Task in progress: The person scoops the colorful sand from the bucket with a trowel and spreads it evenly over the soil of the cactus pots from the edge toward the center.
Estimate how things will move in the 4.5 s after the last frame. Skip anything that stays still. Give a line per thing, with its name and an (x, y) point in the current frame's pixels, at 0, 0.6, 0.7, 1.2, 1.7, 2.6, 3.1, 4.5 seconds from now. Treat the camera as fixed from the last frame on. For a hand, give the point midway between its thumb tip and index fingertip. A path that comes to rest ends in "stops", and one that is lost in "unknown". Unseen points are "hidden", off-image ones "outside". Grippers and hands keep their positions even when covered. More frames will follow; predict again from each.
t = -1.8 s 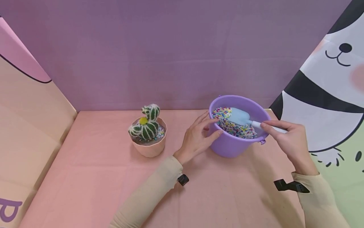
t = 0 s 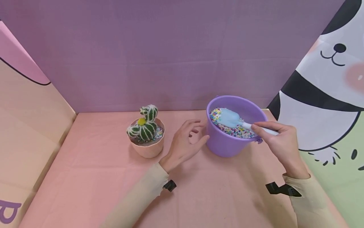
light blue trowel: (238, 122) (229, 124) (229, 124) (220, 128) (210, 130) (195, 134) (188, 132) (178, 130)
left hand: (212, 130) (202, 133) (200, 134) (192, 139) (184, 145) (165, 152) (148, 149) (148, 132)
right hand: (257, 125) (248, 127) (247, 127) (239, 129) (229, 132) (212, 136) (204, 134) (192, 131)

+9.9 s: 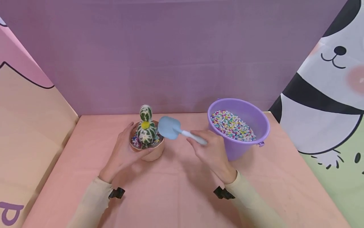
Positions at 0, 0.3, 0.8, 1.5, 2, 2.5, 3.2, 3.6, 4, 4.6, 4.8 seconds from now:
light blue trowel: (180, 131) (185, 130) (193, 126) (209, 126) (221, 125) (233, 122) (244, 129) (246, 133) (240, 131) (235, 129) (236, 129)
left hand: (153, 134) (152, 134) (151, 132) (161, 131) (185, 140) (202, 143) (212, 135) (219, 127) stops
right hand: (195, 135) (202, 134) (210, 130) (226, 129) (238, 127) (249, 126) (259, 130) (258, 131) (251, 131) stops

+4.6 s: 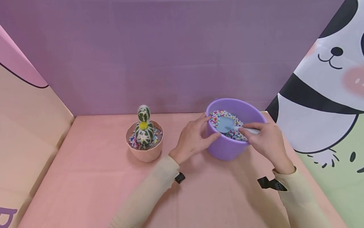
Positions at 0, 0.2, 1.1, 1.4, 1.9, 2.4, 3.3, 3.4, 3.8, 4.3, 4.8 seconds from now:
light blue trowel: (234, 128) (235, 128) (245, 126) (245, 126) (245, 126) (242, 126) (227, 128) (224, 129) (215, 128) (206, 129) (194, 131)
left hand: (221, 125) (220, 125) (220, 124) (220, 124) (220, 126) (216, 130) (200, 139) (198, 139) (186, 139) (146, 127) (132, 126)
right hand: (245, 128) (247, 128) (263, 128) (264, 128) (263, 128) (259, 129) (244, 130) (242, 130) (233, 129) (224, 130) (211, 132)

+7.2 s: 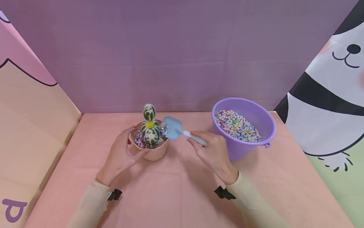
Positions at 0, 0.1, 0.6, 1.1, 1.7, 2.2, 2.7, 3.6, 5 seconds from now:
light blue trowel: (182, 132) (182, 132) (183, 132) (183, 132) (182, 132) (182, 132) (182, 132) (180, 132) (202, 125)
left hand: (150, 137) (151, 137) (154, 138) (153, 135) (156, 136) (158, 136) (157, 135) (157, 135) (161, 134)
right hand: (196, 136) (196, 136) (197, 137) (197, 137) (196, 137) (196, 138) (196, 138) (194, 138) (218, 129)

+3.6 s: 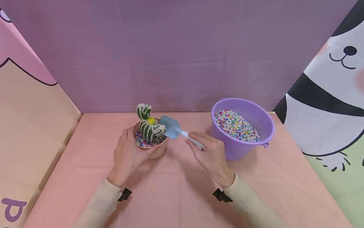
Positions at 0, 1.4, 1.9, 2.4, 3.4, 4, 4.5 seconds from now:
light blue trowel: (180, 131) (202, 125) (212, 123) (228, 121) (243, 122) (242, 125) (239, 125)
left hand: (156, 134) (161, 134) (177, 136) (195, 133) (212, 129) (217, 128) (225, 126)
right hand: (194, 138) (217, 128) (229, 126) (246, 124) (260, 124) (258, 126) (255, 126)

